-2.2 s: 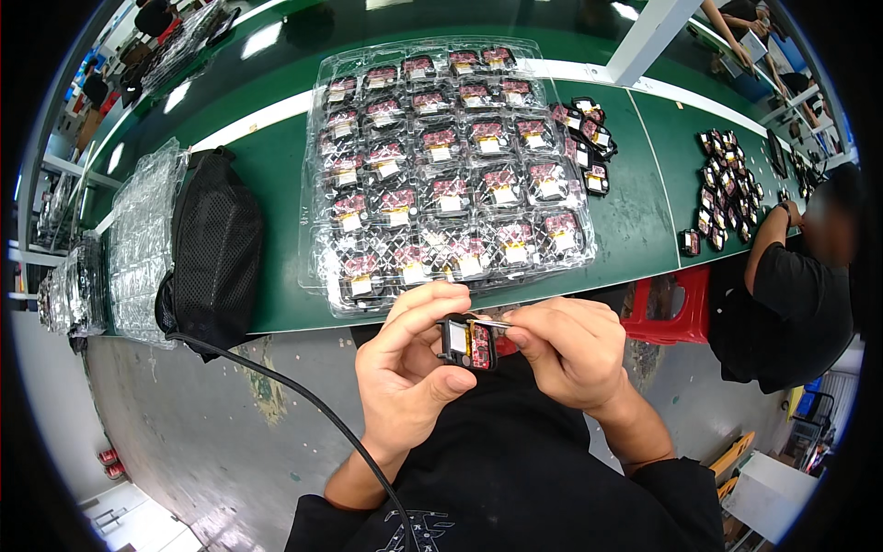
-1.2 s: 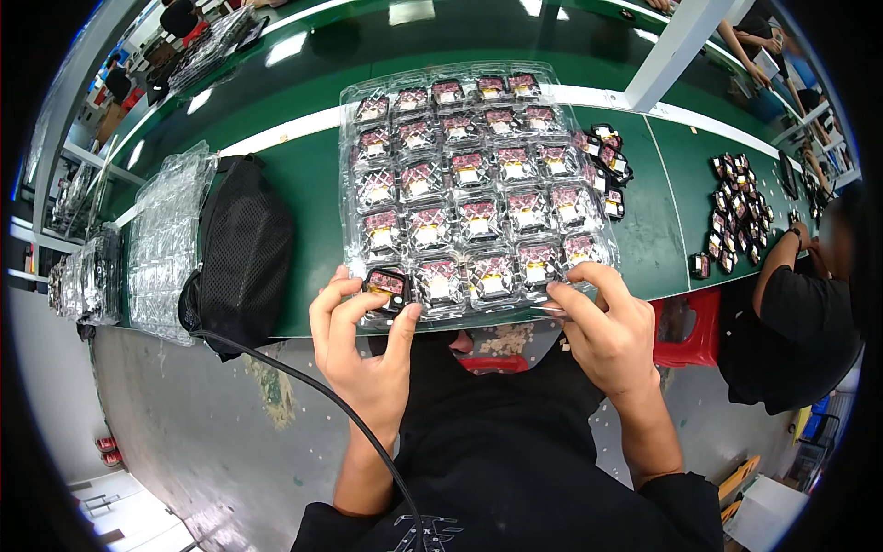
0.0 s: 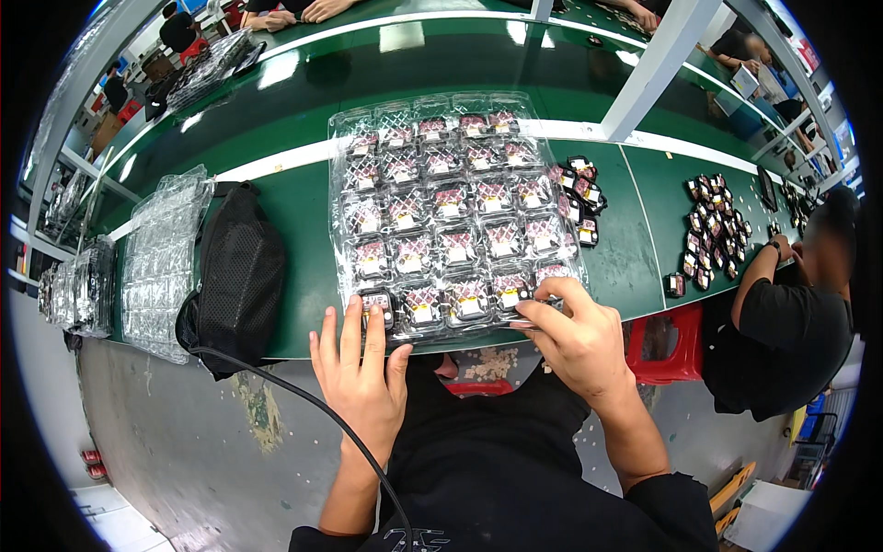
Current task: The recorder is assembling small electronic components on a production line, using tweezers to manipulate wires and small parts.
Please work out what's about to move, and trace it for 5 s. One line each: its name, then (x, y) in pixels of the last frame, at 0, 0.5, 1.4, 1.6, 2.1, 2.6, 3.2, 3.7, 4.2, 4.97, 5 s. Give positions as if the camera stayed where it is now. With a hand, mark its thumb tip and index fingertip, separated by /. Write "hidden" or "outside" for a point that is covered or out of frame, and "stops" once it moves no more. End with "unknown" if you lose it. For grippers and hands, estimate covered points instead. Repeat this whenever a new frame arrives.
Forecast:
metal tweezers: hidden hidden hidden (550, 361) (522, 387) (529, 376) (505, 369) (481, 368) (480, 363) stops
black module with red circuit board: hidden hidden (575, 246) (513, 336) (485, 368) (484, 378) (456, 383) (450, 376) (451, 374) (465, 377) (465, 377)
left hand: (400, 345)/(371, 307) (393, 345)/(371, 307) (450, 385)/(404, 335) (474, 389)/(464, 314) (479, 410)/(466, 328) (477, 410)/(479, 340) (472, 446)/(428, 348) (450, 427)/(433, 339) (451, 430)/(439, 337) (453, 413)/(447, 341) (454, 412)/(447, 341)
right hand: (523, 325)/(528, 312) (540, 307)/(545, 287) (570, 274)/(598, 225) (523, 357)/(529, 300) (501, 390)/(496, 335) (481, 405)/(483, 357) (475, 394)/(472, 380) (489, 378)/(494, 352) (489, 374)/(495, 352) (493, 366)/(497, 353) (493, 366)/(497, 352)

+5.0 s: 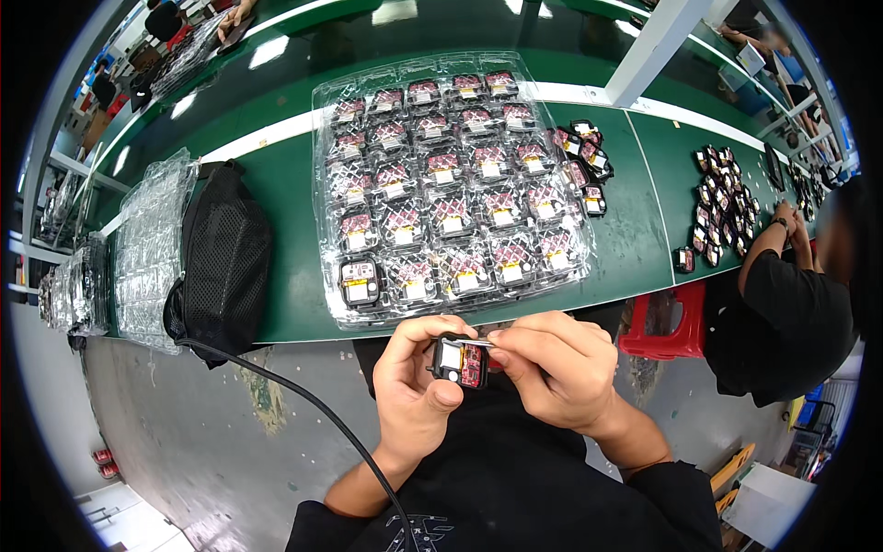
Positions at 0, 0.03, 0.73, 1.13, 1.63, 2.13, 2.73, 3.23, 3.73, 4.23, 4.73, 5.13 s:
metal tweezers: (479, 342) (479, 343) (474, 337) (472, 338) (475, 337) (477, 335) (480, 334) (479, 334) (499, 343) (418, 343) (562, 247) (619, 204)
black module with red circuit board: (461, 362) (461, 362) (452, 357) (451, 357) (448, 354) (455, 355) (455, 352) (456, 352) (440, 367) (409, 290) (398, 279) (398, 279)
left hand: (448, 404)/(441, 320) (449, 403)/(442, 321) (443, 396)/(434, 317) (443, 396)/(434, 317) (438, 388)/(433, 316) (447, 387)/(446, 318) (452, 385)/(441, 315) (466, 390)/(438, 315) (483, 410)/(421, 343) (409, 336)/(357, 304) (385, 328)/(364, 315) (429, 346)/(395, 323)
right hand: (492, 348)/(496, 335) (492, 348)/(497, 334) (507, 355)/(498, 331) (506, 355)/(495, 331) (506, 352)/(498, 330) (508, 351)/(499, 331) (493, 348)/(497, 327) (493, 348)/(496, 330) (489, 363)/(492, 337) (441, 332)/(431, 300) (510, 250)/(506, 218) (600, 209)/(615, 201)

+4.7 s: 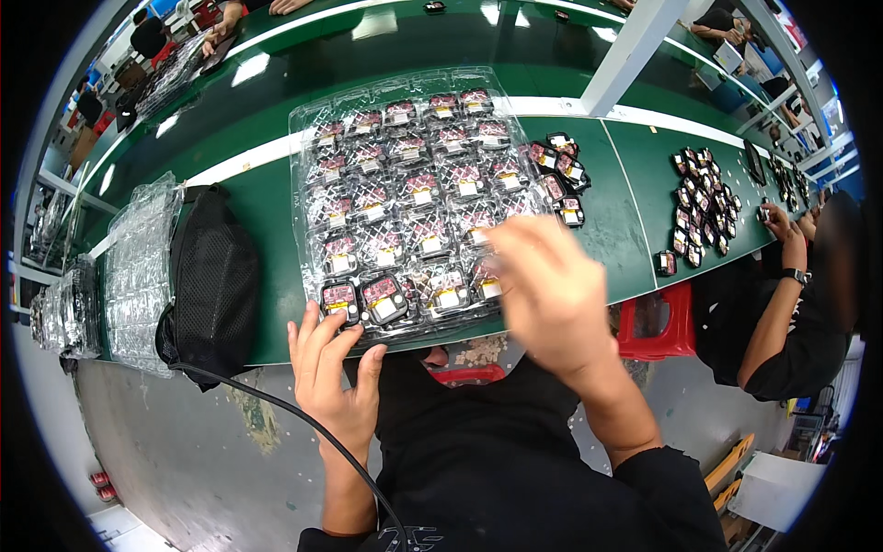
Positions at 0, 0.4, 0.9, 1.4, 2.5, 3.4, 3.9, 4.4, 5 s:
metal tweezers: (547, 260) (603, 214) (616, 260) (529, 353) (474, 355) stops
black module with red circuit board: (571, 211) (576, 209) (580, 274) (493, 377) (454, 375) (458, 376) stops
left hand: (376, 345)/(355, 332) (420, 362)/(385, 340) (506, 383)/(476, 356) (503, 387)/(486, 369) (461, 418)/(434, 337) (466, 416)/(439, 337) (467, 413)/(441, 336) (476, 412)/(449, 337) (476, 410)/(449, 336)
right hand: (495, 266)/(491, 235) (584, 220)/(598, 212) (592, 268)/(578, 245) (493, 382)/(484, 353) (494, 368)/(495, 345) stops

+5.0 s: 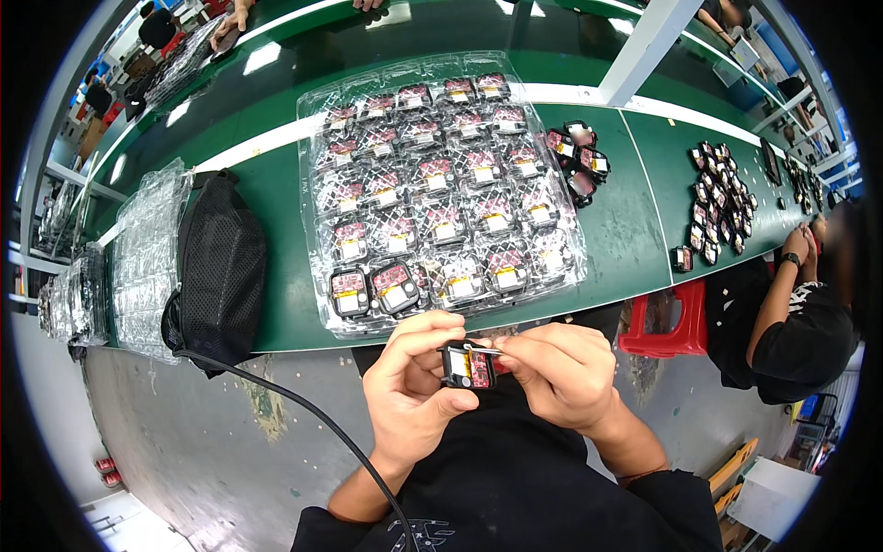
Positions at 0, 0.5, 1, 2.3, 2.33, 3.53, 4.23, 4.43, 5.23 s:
metal tweezers: (488, 349) (491, 349) (487, 347) (616, 230) (614, 229) (537, 374) (474, 341) (478, 341) (482, 344)
black module with red circuit board: (469, 366) (470, 367) (473, 362) (442, 273) stops
black module with red circuit board: hidden hidden hidden (572, 215) (572, 215) (470, 385) (449, 362) (456, 360) (459, 362)
left hand: (483, 406)/(457, 328) (485, 409)/(461, 329) (491, 401)/(458, 328) (411, 328)/(390, 293) (413, 328)/(392, 293) (502, 391)/(467, 355) (484, 392)/(447, 321) (491, 392)/(451, 320) (484, 399)/(453, 322)
right hand: (501, 359)/(504, 342) (504, 356)/(508, 340) (502, 360)/(502, 345) (601, 231)/(590, 202) (608, 228)/(596, 200) (498, 410)/(493, 357) (509, 364)/(501, 339) (517, 361)/(502, 341) (497, 355)/(501, 338)

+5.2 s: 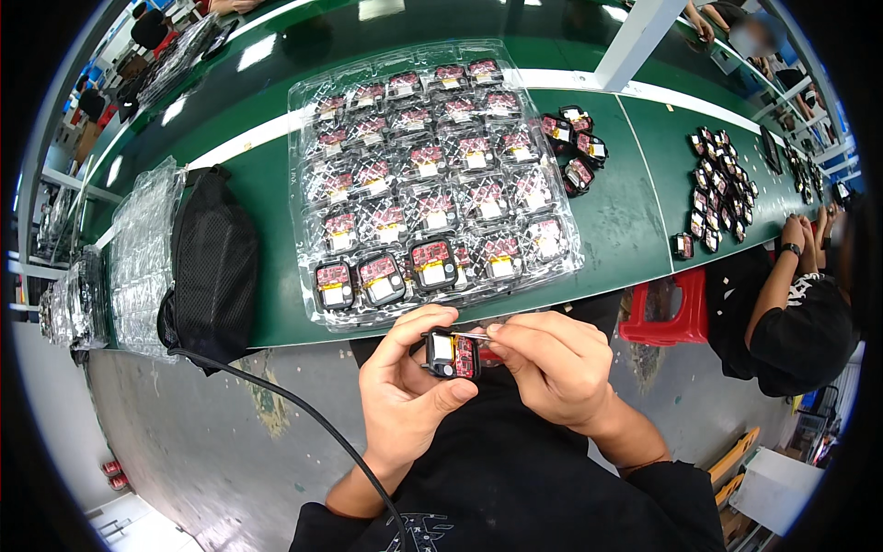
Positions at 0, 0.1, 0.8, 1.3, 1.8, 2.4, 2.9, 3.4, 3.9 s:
metal tweezers: (476, 335) (475, 336) (507, 358) hidden hidden (625, 226) (547, 364) (528, 367) (534, 367)
black module with red circuit board: (453, 355) (453, 354) (455, 362) (489, 252) stops
black module with red circuit board: (578, 172) (578, 172) (578, 172) (578, 172) (578, 172) (607, 186) (514, 322) (501, 324) (500, 326)
left hand: (478, 392)/(446, 313) (480, 391)/(446, 311) (484, 376)/(434, 326) (442, 327)/(406, 280) (430, 322)/(402, 285) (438, 347)/(404, 319) (489, 342)/(486, 291) (476, 334)/(478, 295) (468, 334)/(478, 305)
right hand: (492, 346)/(495, 329) (492, 346)/(495, 328) (492, 376)/(499, 342) (513, 294)/(504, 268) (543, 269)/(531, 235) (592, 212)/(617, 192) (502, 357)/(530, 285) (491, 354)/(514, 287) (489, 362)/(509, 292)

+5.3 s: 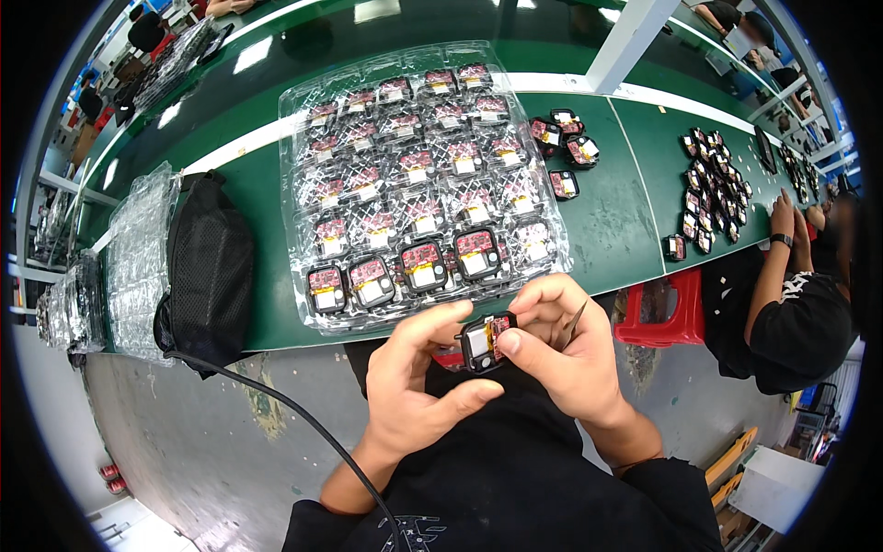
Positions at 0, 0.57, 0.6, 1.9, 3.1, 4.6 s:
metal tweezers: (573, 326) (474, 324) (473, 324) (477, 326) (537, 317) (547, 378)
black module with red circuit board: (487, 342) (440, 342) (440, 342) (456, 346) (522, 232) (529, 238)
black module with red circuit board: (563, 184) (563, 184) (563, 184) (563, 184) (563, 184) (481, 356)
left hand: (497, 374)/(463, 308) (448, 383)/(419, 299) (448, 383)/(418, 299) (474, 382)/(436, 306) (448, 322)/(416, 274) (474, 384)/(488, 314)
right hand: (494, 344)/(504, 308) (508, 333)/(497, 307) (507, 338)/(497, 317) (503, 337)/(501, 320) (567, 294)/(531, 249) (500, 404)/(511, 330)

